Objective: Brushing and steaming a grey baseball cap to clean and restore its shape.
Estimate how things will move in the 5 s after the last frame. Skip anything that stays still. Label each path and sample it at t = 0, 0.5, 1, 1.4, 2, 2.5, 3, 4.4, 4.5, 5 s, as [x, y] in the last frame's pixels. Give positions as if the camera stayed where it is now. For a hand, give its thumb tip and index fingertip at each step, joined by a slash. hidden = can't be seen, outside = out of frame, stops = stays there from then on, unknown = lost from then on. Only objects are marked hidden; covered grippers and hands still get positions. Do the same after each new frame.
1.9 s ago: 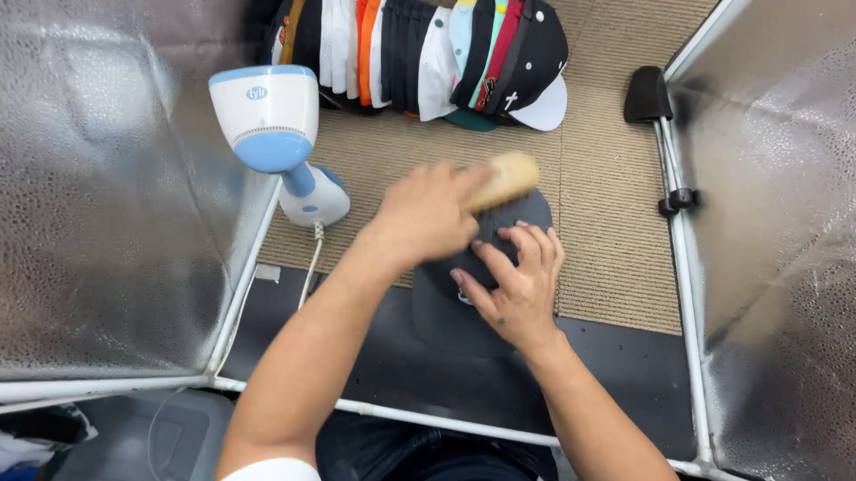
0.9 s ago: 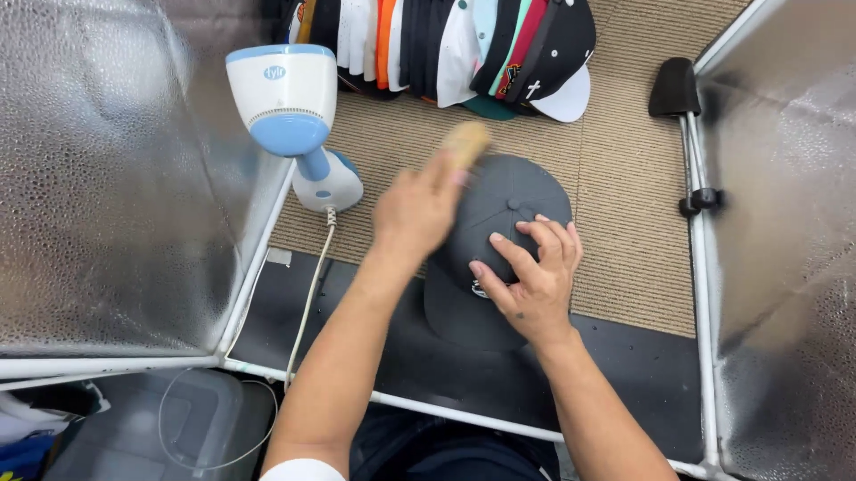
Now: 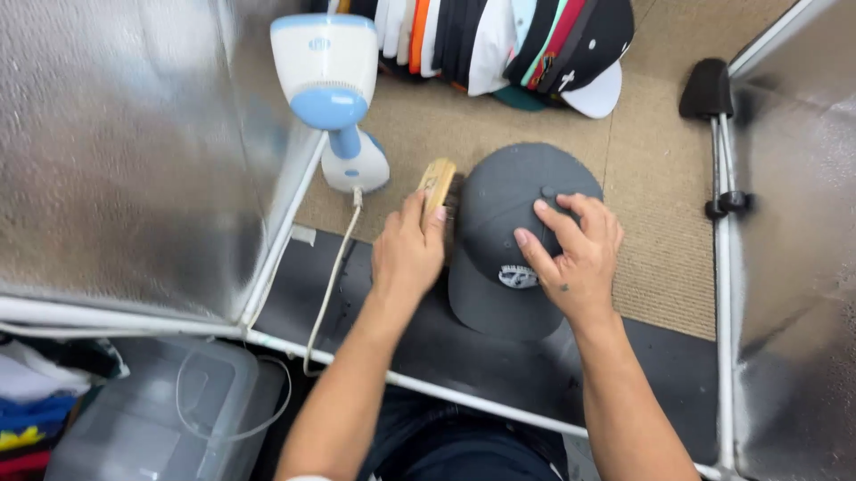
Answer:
wooden bristle brush: [439, 195] [438, 217] [553, 176] [511, 132] [532, 129] [547, 128] [587, 151] [475, 138] [556, 137] [547, 117]
left hand: [438, 206]/[422, 196] [438, 214]/[428, 216] [546, 215]/[534, 171] [511, 157]/[491, 135] [535, 137]/[512, 127] [541, 118]/[534, 121] [588, 153]/[575, 141] [479, 145]/[456, 144] [546, 168]/[540, 136] [548, 122]/[533, 111]

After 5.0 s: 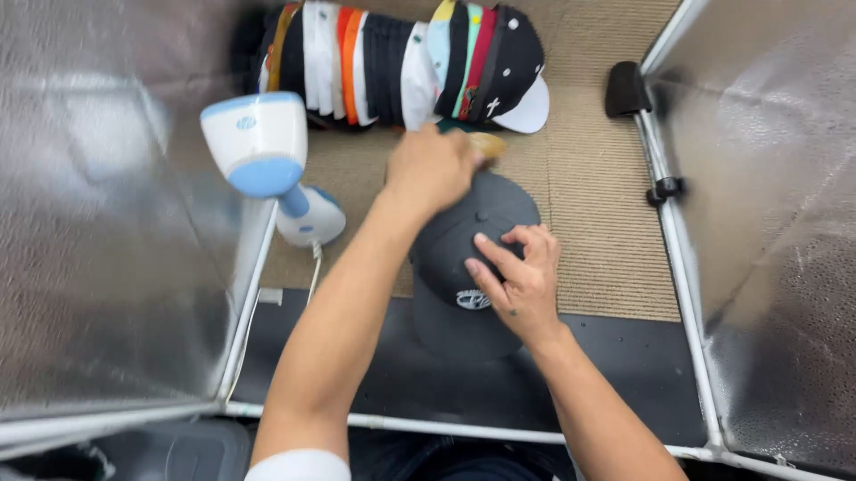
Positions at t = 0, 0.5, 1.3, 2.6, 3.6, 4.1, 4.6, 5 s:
wooden bristle brush: [473, 148] [422, 157] [396, 266] [491, 208] [473, 171] [439, 276] [538, 250] [434, 265]
left hand: [474, 153]/[461, 145] [417, 166]/[402, 160] [397, 270]/[395, 271] [489, 234]/[483, 202] [436, 313]/[437, 309] [439, 319]/[435, 317] stops
right hand: [470, 262]/[479, 237] [469, 259]/[476, 238] [482, 183]/[475, 169] [528, 172]/[515, 171] [485, 181]/[477, 169] [445, 306]/[435, 281] [546, 271]/[558, 238] [465, 289]/[446, 278]

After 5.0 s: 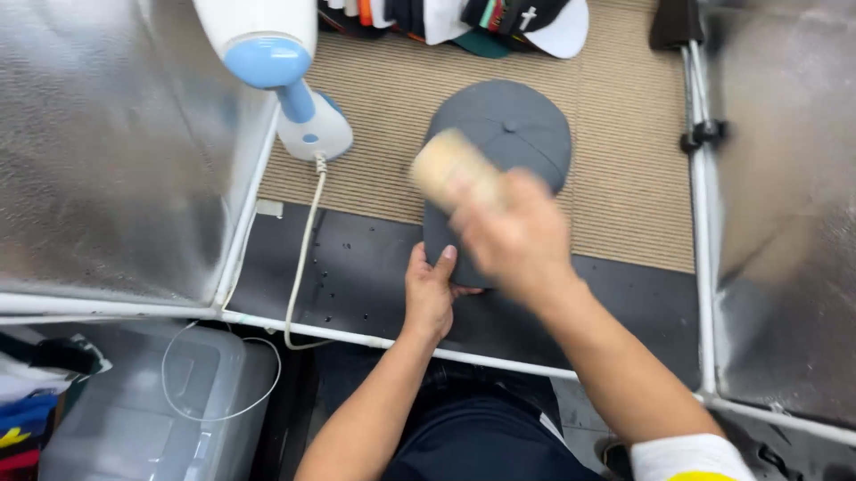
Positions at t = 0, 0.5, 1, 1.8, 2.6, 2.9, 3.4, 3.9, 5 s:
wooden bristle brush: [457, 178] [464, 245] [551, 244] [583, 238] [489, 241] [593, 162] [632, 190] stops
white and blue handheld steamer: [281, 77] [281, 77] [281, 77] [281, 77] [281, 77] [281, 77] [281, 77] [307, 50] [448, 9]
left hand: [447, 247]/[444, 242] [440, 260]/[448, 251] [435, 257]/[447, 252] [439, 260]/[449, 259] [463, 262]/[470, 261] [463, 261]/[467, 259] [360, 193]/[319, 178] [318, 52]/[282, 34] [487, 46]/[480, 32]
right hand: [486, 210]/[469, 194] [475, 277]/[467, 254] [555, 274]/[561, 246] [584, 270]/[592, 234] [502, 266]/[513, 228] [589, 172]/[605, 159] [653, 202]/[661, 196] [571, 210]/[584, 185] [484, 177]/[496, 151]

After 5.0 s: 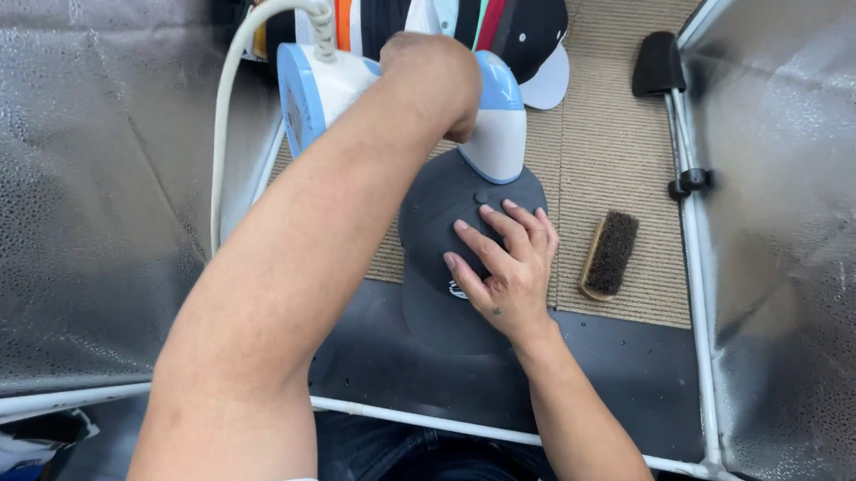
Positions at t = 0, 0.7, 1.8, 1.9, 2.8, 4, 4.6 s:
white and blue handheld steamer: [408, 96] [333, 59] [449, 86] [414, 81] [452, 87] [385, 90] [452, 83]
left hand: [448, 128]/[443, 112] [379, 60]/[363, 16] [489, 138]/[485, 107] [468, 134]/[451, 93] [499, 103]/[495, 96] [444, 140]/[435, 89] [493, 107]/[491, 103]
right hand: [450, 253]/[459, 228] [518, 121]/[539, 152] [498, 232]/[507, 205] stops

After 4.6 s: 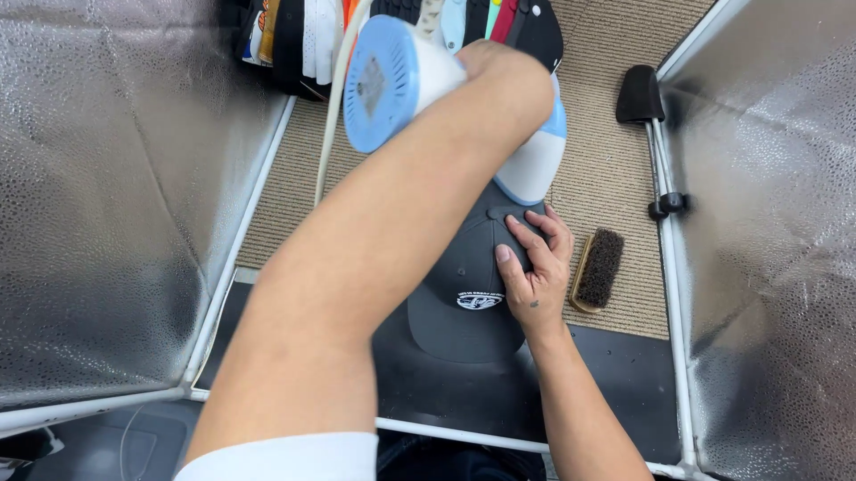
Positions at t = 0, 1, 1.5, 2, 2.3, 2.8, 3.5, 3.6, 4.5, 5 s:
white and blue handheld steamer: [461, 104] [367, 148] [359, 178] [333, 288] [349, 294] [362, 348] [359, 333] [366, 342] [351, 334] [389, 363]
left hand: [501, 129]/[496, 124] [419, 172]/[405, 136] [396, 182]/[376, 167] [359, 279]/[342, 253] [375, 280]/[365, 272] [390, 324]/[372, 315] [388, 308]/[376, 299] [391, 321]/[380, 312] [384, 305]/[373, 310] [410, 326]/[401, 316]
right hand: [504, 248]/[511, 222] [498, 174]/[490, 166] [501, 176]/[497, 168] [480, 174]/[481, 158] [467, 177]/[475, 163] [440, 181]/[449, 172] [456, 178]/[457, 165] [459, 174]/[461, 168] [458, 174]/[462, 174] [457, 174]/[460, 180]

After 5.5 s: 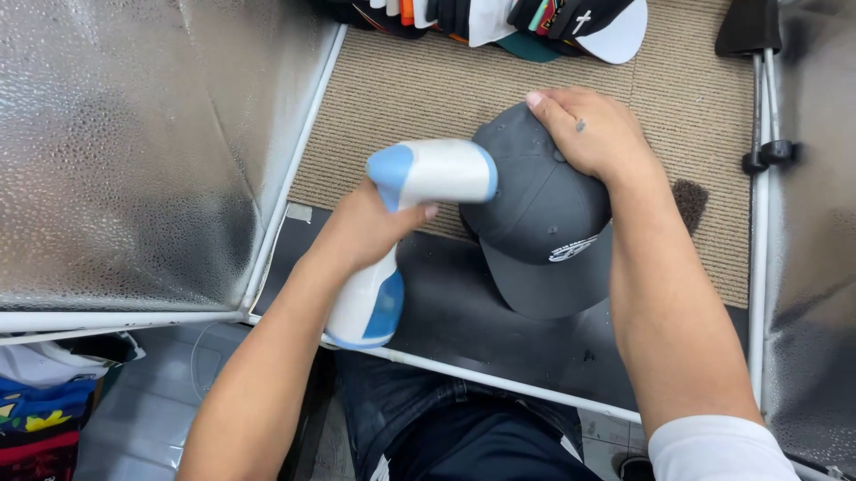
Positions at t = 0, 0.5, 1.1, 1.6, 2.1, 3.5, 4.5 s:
white and blue handheld steamer: [391, 227] [420, 103] [406, 96] [390, 253] [399, 283] [435, 298] [670, 274]
grey baseball cap with white logo: [539, 210] [539, 206] [538, 210] [538, 208] [538, 206] [500, 216] [492, 210]
left hand: [433, 209]/[407, 169] [452, 108]/[456, 98] [462, 121]/[447, 77] [428, 234]/[385, 220] [431, 263]/[419, 256] [451, 301]/[436, 271] [488, 114]/[451, 94]
right hand: [535, 96]/[529, 111] [554, 87]/[559, 122] [553, 90]/[560, 123] [552, 92]/[549, 110] [556, 91]/[552, 110] [533, 225]/[591, 194] [627, 234]/[665, 228]

